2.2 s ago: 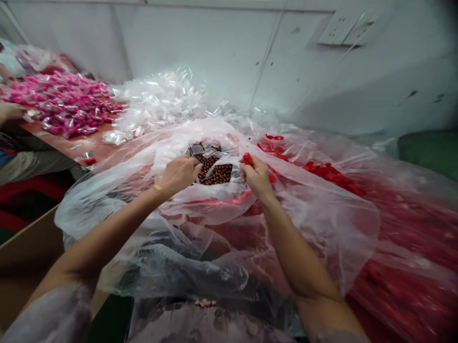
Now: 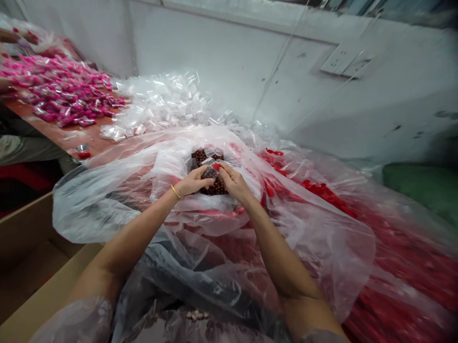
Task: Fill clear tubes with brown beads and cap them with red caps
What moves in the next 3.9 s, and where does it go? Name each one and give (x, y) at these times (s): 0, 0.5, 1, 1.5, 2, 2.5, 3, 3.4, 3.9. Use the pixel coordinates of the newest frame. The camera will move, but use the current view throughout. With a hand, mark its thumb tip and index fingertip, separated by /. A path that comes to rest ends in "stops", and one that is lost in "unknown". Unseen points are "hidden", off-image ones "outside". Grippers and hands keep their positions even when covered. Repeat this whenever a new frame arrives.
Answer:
clear plastic tube: (210, 173) (208, 176) (206, 174) (206, 175) (209, 180) (211, 180) (13, 225) hidden hidden
red cap: (216, 168) (217, 171) (213, 168) (213, 172) (217, 179) (219, 177) (12, 212) hidden hidden
left hand: (218, 183)/(217, 175) (219, 184)/(215, 179) (218, 181)/(211, 180) (217, 182)/(210, 181) (213, 190)/(209, 188) (218, 188)/(216, 184) (28, 220)/(25, 216) (81, 252)/(71, 251) (96, 259)/(83, 250)
right hand: (218, 169)/(210, 164) (217, 175)/(211, 170) (219, 176)/(213, 165) (219, 179)/(211, 166) (222, 157)/(209, 157) (232, 152)/(209, 149) (225, 180)/(216, 181) stops

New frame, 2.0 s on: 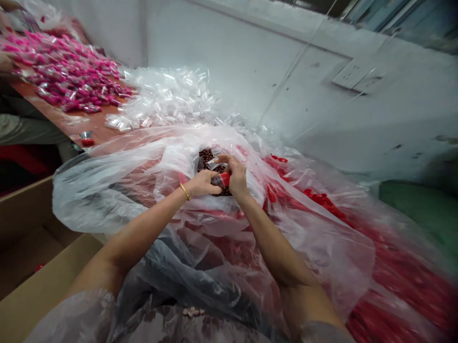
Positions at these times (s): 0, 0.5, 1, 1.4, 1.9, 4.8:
clear plastic tube: (216, 180) (218, 180) (10, 207) hidden hidden hidden
red cap: (225, 179) (226, 178) (11, 194) hidden hidden hidden
left hand: (220, 191)/(216, 188) (224, 188)/(222, 185) (28, 204)/(24, 200) (77, 241)/(66, 239) (91, 249)/(79, 239) unknown
right hand: (232, 158)/(218, 156) (244, 154)/(219, 148) (232, 181)/(222, 181) (231, 180)/(221, 182) (232, 180)/(221, 182) (221, 184)/(219, 182)

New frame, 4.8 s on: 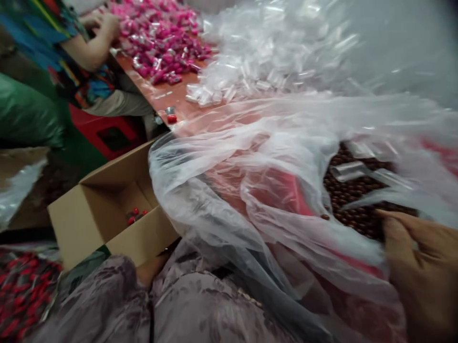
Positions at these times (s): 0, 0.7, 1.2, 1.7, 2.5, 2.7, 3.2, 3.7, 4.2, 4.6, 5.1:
clear plastic tube: hidden hidden hidden hidden hidden hidden hidden (354, 169) (387, 166) (379, 175) (390, 171)
clear plastic tube: (348, 171) (348, 171) (360, 168) (374, 164) (405, 175) hidden hidden hidden hidden hidden hidden
right hand: (385, 220)/(372, 210) (355, 179)/(360, 161) (323, 165)/(329, 149) (360, 166)/(362, 162) (408, 162)/(369, 159) (369, 189)/(351, 177) (384, 183)/(369, 179) (413, 184)/(388, 175) (413, 183)/(403, 173) (398, 172)/(387, 176) outside

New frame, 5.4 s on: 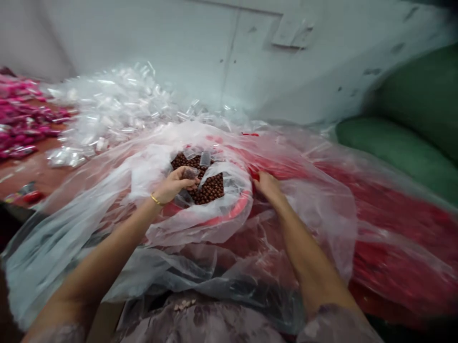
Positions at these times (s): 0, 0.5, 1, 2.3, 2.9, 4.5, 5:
clear plastic tube: (190, 174) (188, 177) (184, 179) (193, 190) (195, 192) hidden hidden
red cap: (255, 174) (243, 168) (196, 171) (197, 184) (201, 189) hidden hidden
left hand: (197, 183)/(194, 175) (198, 181)/(196, 174) (195, 181)/(194, 175) (199, 197)/(194, 198) (202, 200)/(197, 200) (180, 182)/(183, 171) (189, 180)/(193, 180)
right hand: (253, 178)/(256, 176) (239, 172)/(241, 173) (195, 171)/(191, 165) (197, 189)/(190, 182) (189, 158)/(178, 156) unknown

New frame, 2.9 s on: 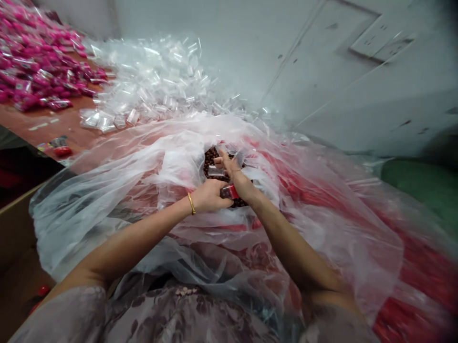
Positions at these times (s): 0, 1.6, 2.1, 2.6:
red cap: hidden hidden (273, 183) (252, 176)
left hand: (232, 202)/(226, 201) (214, 177)/(218, 167) (219, 177)/(221, 178) (211, 175)/(211, 175)

